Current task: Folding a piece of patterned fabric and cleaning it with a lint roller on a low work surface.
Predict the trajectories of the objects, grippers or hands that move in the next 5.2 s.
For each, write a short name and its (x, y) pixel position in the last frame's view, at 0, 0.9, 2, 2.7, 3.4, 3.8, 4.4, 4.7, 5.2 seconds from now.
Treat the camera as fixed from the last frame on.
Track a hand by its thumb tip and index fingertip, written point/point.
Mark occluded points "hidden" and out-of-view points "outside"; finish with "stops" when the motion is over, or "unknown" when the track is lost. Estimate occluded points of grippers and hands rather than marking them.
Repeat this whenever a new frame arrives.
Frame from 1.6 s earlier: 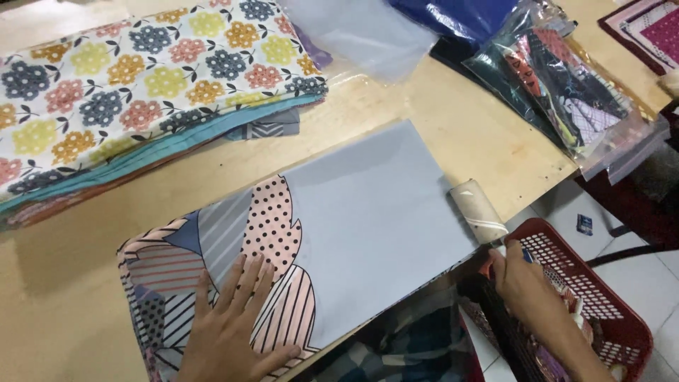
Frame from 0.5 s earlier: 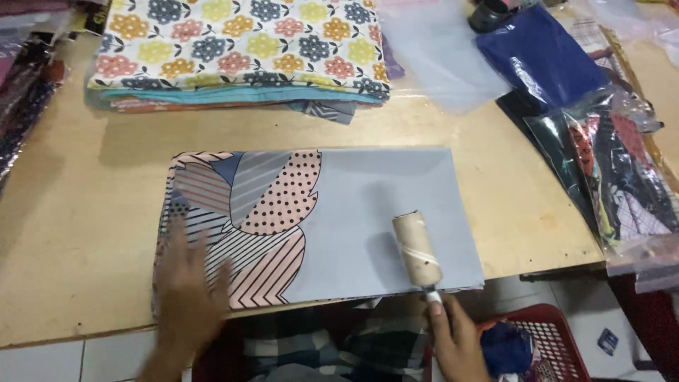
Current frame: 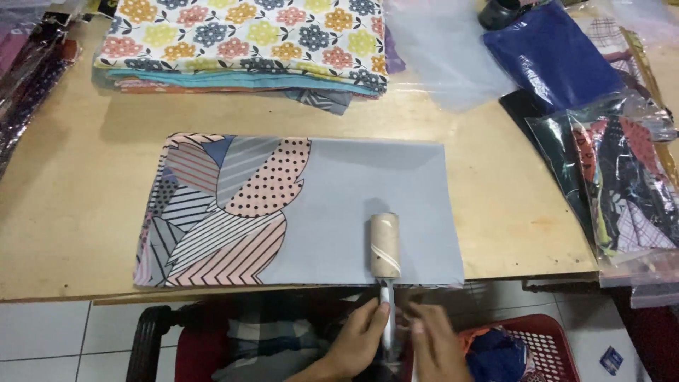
lint roller with white handle: (385, 259) (437, 263) (339, 252) (206, 261) (151, 277) (147, 276) (97, 287) (227, 237) (346, 216)
left hand: (386, 309)/(396, 321) (450, 326)/(445, 312) (343, 304)/(362, 313) (211, 311)/(236, 327) (162, 325)/(194, 340) (157, 324)/(192, 335) (115, 330)/(137, 326) (234, 306)/(249, 296) (342, 255)/(329, 268)
right hand: (416, 327)/(407, 307) (444, 236)/(442, 199) (439, 228)/(432, 199) (437, 229)/(432, 201) (438, 229)/(432, 203) (438, 234)/(431, 205) (438, 233)/(432, 205) (437, 222)/(437, 191) (408, 216)/(407, 186)

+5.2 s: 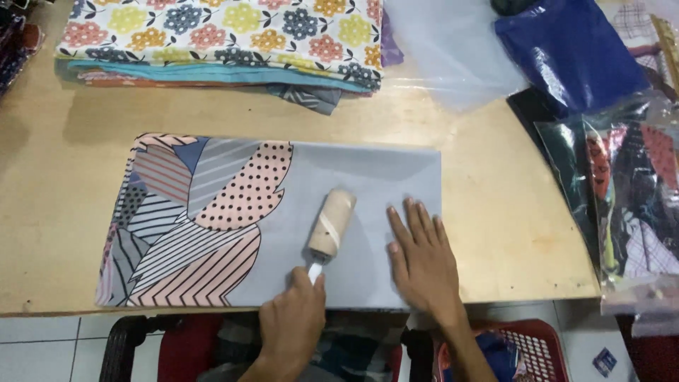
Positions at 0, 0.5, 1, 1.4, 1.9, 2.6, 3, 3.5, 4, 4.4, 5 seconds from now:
lint roller with white handle: (328, 236) (270, 223) (251, 214) (166, 200) (148, 191) (344, 207) (325, 195) (257, 172) (162, 150) (139, 140) (255, 235)
left hand: (321, 279)/(307, 292) (265, 266)/(247, 279) (244, 258)/(227, 271) (167, 242)/(142, 261) (152, 237)/(138, 256) (331, 244)/(320, 244) (308, 231)/(294, 234) (248, 203)/(227, 211) (162, 183)/(134, 184) (141, 173)/(121, 183) (239, 274)/(221, 274)
right hand: (393, 243)/(395, 207) (389, 236)/(387, 203) (387, 236)/(387, 203) (387, 239)/(389, 205) (387, 200)/(398, 166) (396, 194)/(407, 155) (385, 191)/(393, 157) (382, 186)/(388, 155) (383, 186)/(388, 154) stops

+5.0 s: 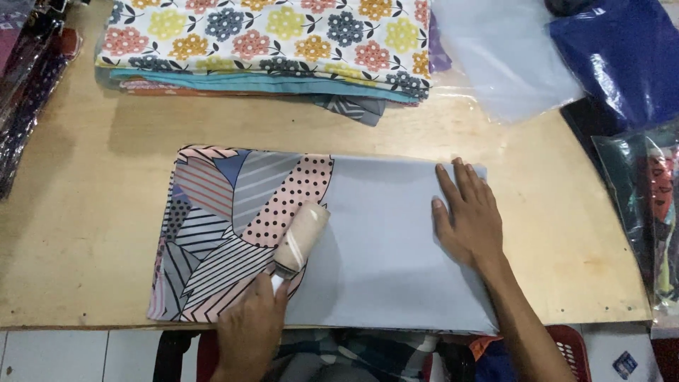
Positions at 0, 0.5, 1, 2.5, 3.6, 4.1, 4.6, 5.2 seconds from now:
lint roller with white handle: (296, 247) (245, 217) (165, 195) (174, 253) (308, 299) (242, 276) (156, 269) (77, 208)
left hand: (281, 287)/(264, 286) (234, 254)/(213, 267) (164, 230)/(142, 249) (176, 289)/(162, 312) (303, 330)/(288, 344) (246, 313)/(229, 335) (164, 300)/(147, 331) (77, 235)/(64, 256)
right hand: (437, 202)/(442, 168) (435, 198)/(440, 164) (436, 199)/(441, 165) (435, 196)/(439, 161) (433, 257)/(439, 218) (431, 253)/(436, 214) (431, 253)/(437, 213) (446, 259)/(456, 222)

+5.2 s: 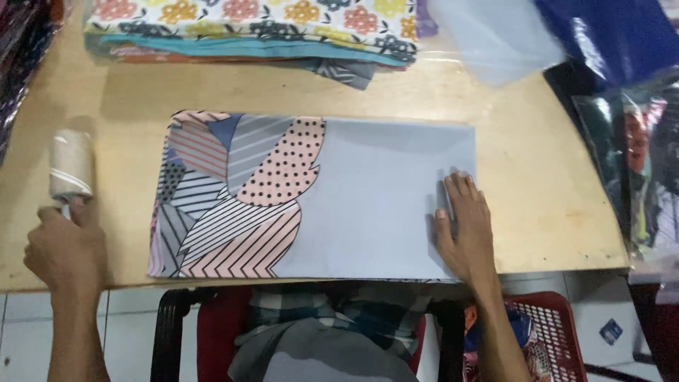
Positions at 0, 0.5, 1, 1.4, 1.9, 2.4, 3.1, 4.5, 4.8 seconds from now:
lint roller with white handle: (71, 176) (103, 130) (55, 135) stops
folded grey fabric with pink leaf pattern: (316, 197) (316, 197) (316, 197) (316, 197) (316, 197) (324, 196) (341, 193) (567, 153) (425, 190)
left hand: (72, 204)/(61, 226) (158, 139)/(136, 128) (164, 142)/(151, 137) (425, 165)/(435, 143) (472, 163)/(497, 142) (464, 137)/(490, 138) (467, 117)/(472, 121) unknown
right hand: (438, 214)/(447, 179) (486, 239)/(505, 223) (483, 247)/(499, 240) (470, 230)/(496, 210) (461, 212)/(481, 187) (475, 222)/(504, 213) (486, 243)/(492, 235) (492, 298)/(511, 259) (322, 288)/(318, 263)

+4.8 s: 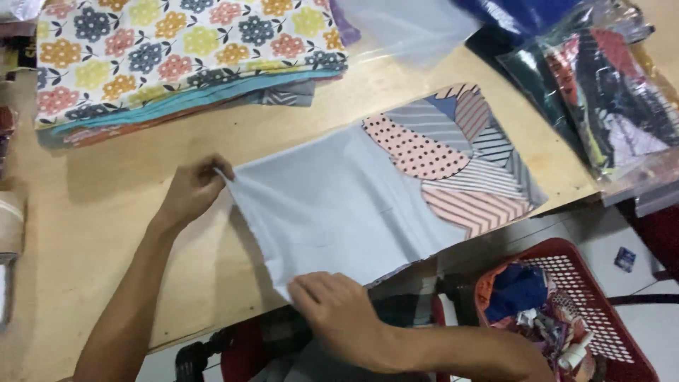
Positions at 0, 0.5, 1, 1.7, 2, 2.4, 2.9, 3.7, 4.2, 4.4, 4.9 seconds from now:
folded grey fabric with pink leaf pattern: (382, 191) (339, 206) (339, 211) (330, 215) (329, 213) (330, 214) (331, 208) (327, 201) stops
left hand: (219, 184)/(231, 180) (165, 184)/(177, 177) (200, 161)/(199, 161) (261, 150)/(255, 155) (246, 155)/(239, 155) (218, 156)/(207, 169) (202, 146)/(194, 178) (297, 202)/(291, 160) (304, 213)/(301, 172) (283, 195)/(278, 162) (246, 177)/(229, 150)
right hand: (302, 309)/(291, 286) (208, 312)/(208, 304) (268, 203)/(271, 189) (383, 97)/(401, 112) (387, 94)/(403, 111) (391, 84)/(407, 110) (391, 75)/(408, 99) (317, 160)/(314, 129) (380, 145)/(383, 115) (394, 140)/(398, 114) (380, 171)/(380, 140)

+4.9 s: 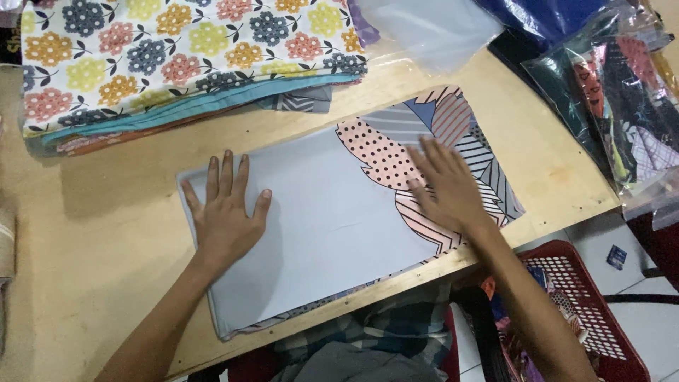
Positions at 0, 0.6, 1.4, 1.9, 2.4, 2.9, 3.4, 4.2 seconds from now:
lint roller with white handle: (6, 260) (6, 260) (6, 260) (6, 260) outside (121, 204) (308, 218) (306, 275)
left hand: (266, 190)/(245, 159) (326, 238)/(319, 191) (237, 221)/(201, 188) (141, 241)/(112, 221) (12, 285)/outside (173, 250)/(178, 227) (314, 281)/(319, 242) (304, 320)/(287, 237)
right hand: (409, 182)/(407, 147) (419, 184)/(423, 149) (445, 192)/(451, 156) (476, 206)/(487, 174) (490, 216)/(493, 185) (375, 269)/(367, 233) (331, 268)/(318, 252) (330, 324)/(333, 305)

